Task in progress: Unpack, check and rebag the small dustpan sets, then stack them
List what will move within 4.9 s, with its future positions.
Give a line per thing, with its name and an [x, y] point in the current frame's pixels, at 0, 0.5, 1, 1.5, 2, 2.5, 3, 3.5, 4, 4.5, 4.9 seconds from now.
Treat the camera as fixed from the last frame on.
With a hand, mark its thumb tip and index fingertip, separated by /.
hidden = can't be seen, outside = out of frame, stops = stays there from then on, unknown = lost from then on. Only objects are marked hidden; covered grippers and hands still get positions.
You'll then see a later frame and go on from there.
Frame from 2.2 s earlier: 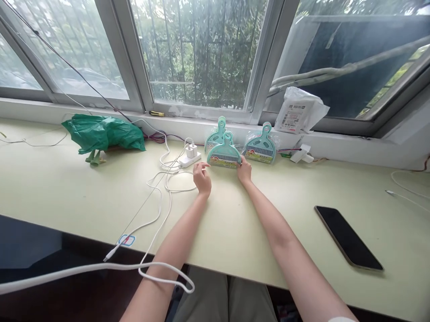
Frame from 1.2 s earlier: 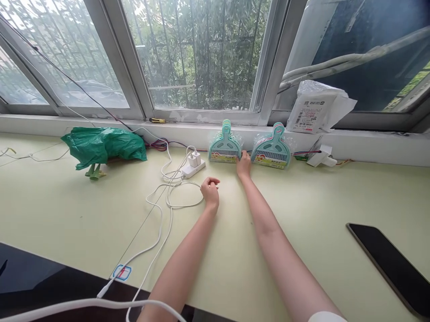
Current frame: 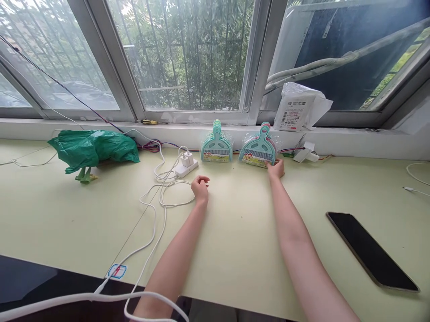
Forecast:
small teal dustpan: [259, 150] [258, 159] [244, 195] [246, 195] [255, 193] [259, 199] [262, 198] [258, 206] [265, 196] [261, 196] [251, 199]
small teal brush with blue bristles: [258, 152] [257, 160] [244, 196] [246, 191] [253, 191] [257, 197] [261, 195] [256, 204] [264, 193] [260, 195] [248, 201]
colorful paper label card: [255, 160] [255, 170] [250, 218] [259, 211] [272, 214] [281, 214] [286, 209] [283, 216] [287, 206] [280, 204] [310, 197]
clear plastic bag: [259, 148] [258, 157] [245, 194] [247, 193] [256, 191] [257, 199] [247, 189] [222, 187] [181, 169] [185, 179] [185, 179]
left hand: [204, 184]/[208, 180] [207, 183]/[210, 179] [232, 186]/[236, 188] [235, 188]/[234, 187] [236, 195]/[239, 188] [240, 208]/[238, 212] [225, 181]/[227, 185] [216, 177]/[214, 178] [186, 174]/[166, 165] [251, 200]/[248, 193] [236, 188]/[236, 192]
right hand: [266, 162]/[275, 161] [268, 172]/[274, 167] [263, 206]/[266, 196] [254, 218]/[252, 221] [266, 202]/[266, 196] [272, 200]/[275, 193] [280, 197]/[282, 190] [274, 204]/[273, 194] [281, 196]/[283, 191] [277, 195]/[278, 195] [323, 191]/[303, 187]

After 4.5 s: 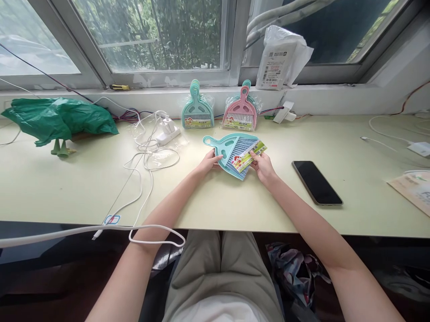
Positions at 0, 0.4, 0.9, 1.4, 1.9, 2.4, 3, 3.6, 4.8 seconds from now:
small teal dustpan: [236, 153] [227, 157] [230, 161] [232, 174] [235, 177] [237, 172] [215, 170] [214, 169] [244, 173]
small teal brush with blue bristles: [234, 152] [225, 159] [227, 164] [232, 175] [236, 176] [289, 152] [258, 171] [260, 169] [245, 174]
colorful paper label card: [249, 156] [277, 150] [290, 148] stops
left hand: [226, 156]/[224, 152] [214, 149]/[215, 152] [217, 149]/[218, 156] [229, 153]/[229, 161] [232, 157]/[227, 166] [226, 153]/[227, 161] [208, 153]/[210, 154] [195, 141]/[197, 144] [227, 168]/[227, 168]
right hand: [249, 150]/[251, 152] [289, 144]/[273, 143] [276, 148]/[276, 143] [236, 160]/[237, 164] [237, 160]/[241, 169] [279, 140]/[256, 143] [259, 155]/[260, 159] [270, 146]/[269, 152] [241, 163]/[243, 162]

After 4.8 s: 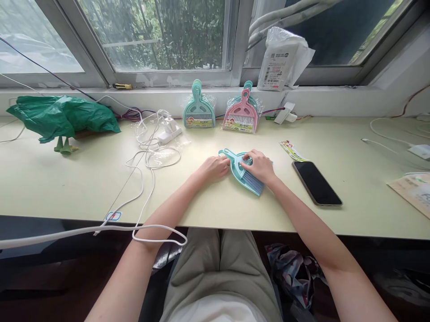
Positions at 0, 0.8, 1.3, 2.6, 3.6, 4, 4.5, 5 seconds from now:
small teal dustpan: [245, 173] [248, 175] [247, 174] [225, 147] stops
small teal brush with blue bristles: [245, 174] [249, 177] [248, 175] [225, 150] [225, 148] [225, 148] [228, 145] [227, 144]
colorful paper label card: [291, 150] [291, 150] [291, 150] [295, 156] [262, 140] [236, 147] [231, 153] [231, 151]
left hand: [227, 167]/[227, 168] [224, 164]/[230, 165] [222, 164]/[228, 164] [217, 144]/[215, 138] [215, 145]/[213, 139] [219, 144]/[217, 140] [223, 150]/[217, 140] [219, 150]/[216, 140]
right hand: [241, 162]/[243, 162] [235, 166]/[238, 165] [235, 165]/[238, 165] [272, 146]/[279, 139] [261, 140]/[257, 143] [231, 150]/[232, 143] [223, 159]/[227, 149] [226, 157]/[227, 149]

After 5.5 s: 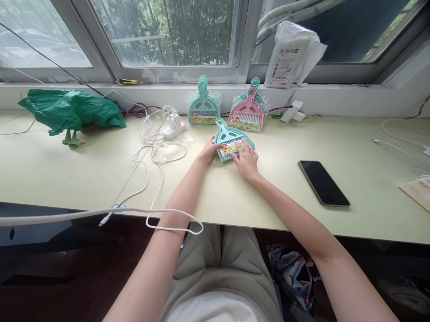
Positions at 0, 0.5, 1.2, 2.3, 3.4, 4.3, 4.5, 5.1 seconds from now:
colorful paper label card: [234, 148] [242, 142] [243, 143] [242, 144] [241, 146] [243, 144] [238, 146] [244, 141]
clear plastic bag: [166, 133] [166, 133] [166, 133] [200, 139] [200, 138] [201, 126] [206, 126] [214, 114]
left hand: [224, 146]/[221, 136] [229, 143]/[224, 132] [223, 134]/[225, 135] [210, 141]/[212, 144] [208, 144]/[213, 144] [205, 136]/[212, 131] [213, 137]/[220, 134] [199, 126]/[202, 123]
right hand: [232, 152]/[235, 142] [252, 138]/[247, 137] [242, 147]/[246, 143] [242, 148]/[245, 144] [241, 149]/[243, 146] [244, 148]/[246, 144] [239, 150]/[240, 145] [244, 145]/[247, 141]

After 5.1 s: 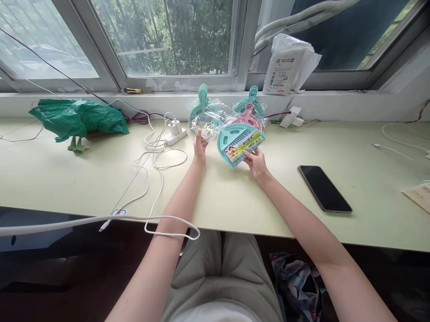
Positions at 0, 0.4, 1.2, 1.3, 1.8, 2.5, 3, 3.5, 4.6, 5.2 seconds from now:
small teal dustpan: [239, 143] [237, 144] [241, 139] [242, 138] [249, 135] [248, 139] [245, 139] stops
small teal brush with blue bristles: [237, 141] [236, 141] [240, 136] [241, 136] [248, 133] [247, 136] [243, 137] stops
colorful paper label card: [244, 147] [243, 147] [247, 145] [247, 145] [255, 142] [252, 144] [251, 143] stops
clear plastic bag: [214, 121] [220, 123] [229, 125] [230, 125] [240, 122] [240, 128] [236, 130] stops
left hand: [199, 132]/[203, 129] [214, 139]/[214, 130] [231, 145]/[235, 145] [232, 144]/[237, 145] [241, 149]/[225, 130] [234, 149]/[243, 144] [237, 151]/[239, 149] [234, 152]/[237, 147] [215, 134]/[199, 127] [237, 141]/[234, 135]
right hand: [243, 151]/[247, 146] [241, 151]/[245, 147] [244, 148]/[248, 146] [245, 148]/[249, 145] [250, 147]/[255, 143] [248, 149]/[253, 145] [244, 150]/[249, 146] [241, 152]/[246, 147] [243, 149]/[248, 145] [246, 148]/[250, 144]

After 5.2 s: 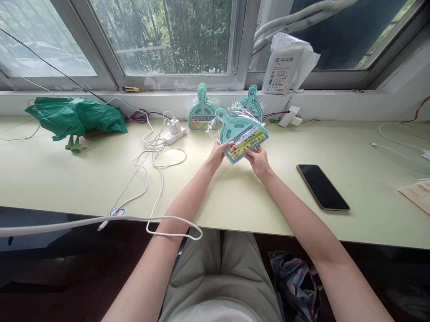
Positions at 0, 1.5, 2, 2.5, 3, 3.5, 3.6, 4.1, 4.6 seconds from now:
small teal dustpan: [242, 137] [236, 136] [250, 130] [247, 135] [245, 133] [251, 127] [254, 125] [241, 133] [227, 143]
small teal brush with blue bristles: [241, 134] [236, 135] [249, 129] [246, 134] [244, 132] [250, 127] [253, 125] [239, 132] [226, 141]
colorful paper label card: [246, 143] [241, 145] [254, 140] [247, 148] [247, 143] [253, 139] [255, 137] [244, 143] [233, 153]
clear plastic bag: [232, 126] [230, 128] [246, 123] [245, 128] [243, 127] [248, 123] [251, 121] [239, 129] [226, 140]
left hand: [235, 140]/[233, 134] [211, 128]/[233, 128] [240, 138]/[237, 132] [237, 146]/[234, 134] [233, 145]/[231, 134] [243, 148]/[245, 140] [245, 147]/[247, 140] [203, 130]/[227, 127] [224, 138]/[237, 138]
right hand: [245, 147]/[248, 143] [241, 149]/[244, 143] [250, 144]/[256, 139] [264, 139]/[263, 141] [256, 141]/[256, 139] [255, 142]/[261, 136] [257, 141]/[263, 133] [247, 145]/[249, 140] [237, 152]/[238, 146]

